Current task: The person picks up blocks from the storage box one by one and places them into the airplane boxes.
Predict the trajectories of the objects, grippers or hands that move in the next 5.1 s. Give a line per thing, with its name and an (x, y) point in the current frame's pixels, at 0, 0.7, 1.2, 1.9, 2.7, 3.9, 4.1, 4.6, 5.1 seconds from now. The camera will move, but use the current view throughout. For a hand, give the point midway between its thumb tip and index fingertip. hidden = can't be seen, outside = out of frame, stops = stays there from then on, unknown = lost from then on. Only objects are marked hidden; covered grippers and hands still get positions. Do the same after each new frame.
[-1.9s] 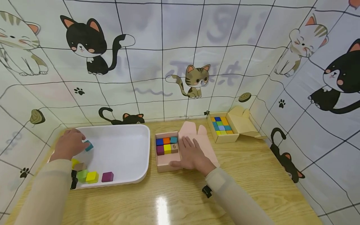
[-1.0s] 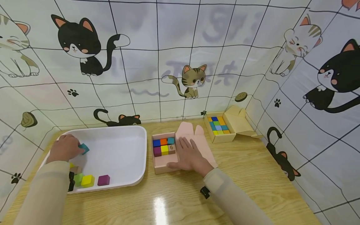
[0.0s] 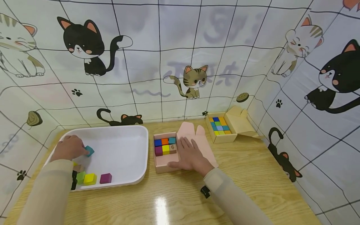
teal block: (89, 151) (94, 144) (110, 137) (143, 140) (159, 152) (160, 155) stops
left hand: (88, 153) (93, 145) (110, 138) (143, 141) (161, 154) (162, 152) (158, 150) (128, 135) (105, 151)

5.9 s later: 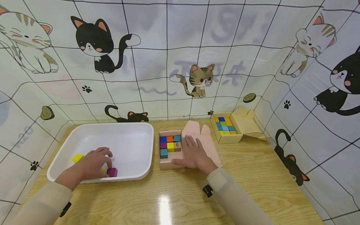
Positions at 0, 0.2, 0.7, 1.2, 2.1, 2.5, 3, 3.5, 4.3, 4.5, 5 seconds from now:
purple block: (112, 172) (112, 172) (112, 170) (111, 160) (133, 144) (152, 143) (169, 147) (174, 150) (172, 152) stops
left hand: (112, 174) (112, 174) (111, 172) (111, 162) (134, 145) (153, 143) (172, 147) (174, 152) (171, 154) (171, 153) (170, 149)

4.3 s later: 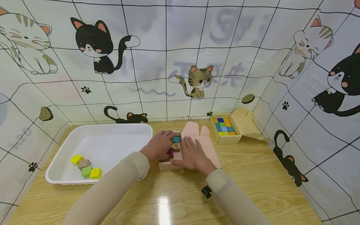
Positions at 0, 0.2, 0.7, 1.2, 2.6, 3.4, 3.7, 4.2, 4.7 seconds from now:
yellow block: (76, 160) (76, 160) (76, 160) (76, 160) (76, 160) (77, 159) (76, 157) (80, 151) (96, 145)
left hand: (170, 154) (170, 154) (169, 150) (139, 138) (78, 161) (79, 162) (78, 160) (80, 153) (97, 146)

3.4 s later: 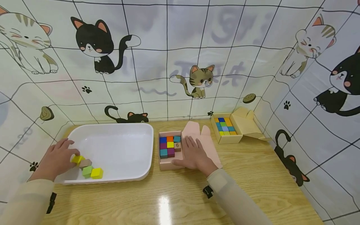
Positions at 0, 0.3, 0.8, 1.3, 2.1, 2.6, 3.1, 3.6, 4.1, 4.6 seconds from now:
yellow block: (78, 159) (77, 157) (81, 151) (97, 144) (134, 136) (161, 137) (175, 146) (179, 149) stops
left hand: (80, 162) (79, 160) (81, 153) (97, 145) (135, 137) (164, 139) (178, 146) (179, 151) (181, 149) (180, 147)

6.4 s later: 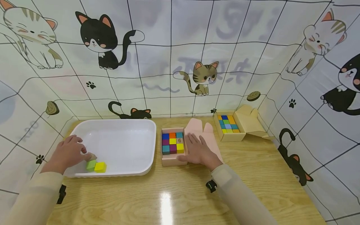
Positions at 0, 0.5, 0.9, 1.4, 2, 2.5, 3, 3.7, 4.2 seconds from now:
plain wooden block: (91, 157) (90, 157) (90, 156) (93, 145) (128, 136) (156, 139) (167, 151) (166, 153) (166, 154)
left hand: (91, 157) (92, 159) (91, 159) (93, 146) (128, 137) (158, 140) (171, 153) (168, 153) (172, 151)

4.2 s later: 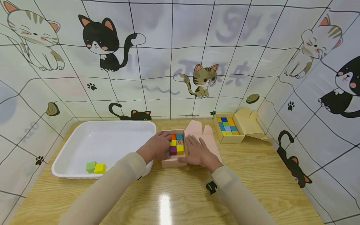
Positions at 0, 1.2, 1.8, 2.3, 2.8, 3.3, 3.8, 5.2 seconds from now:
light green block: (91, 167) (91, 167) (91, 167) (91, 167) (90, 164) (94, 148) (120, 136) (172, 148)
left hand: (172, 152) (105, 153) (91, 168) (91, 170) (90, 165) (93, 151) (119, 137) (172, 148)

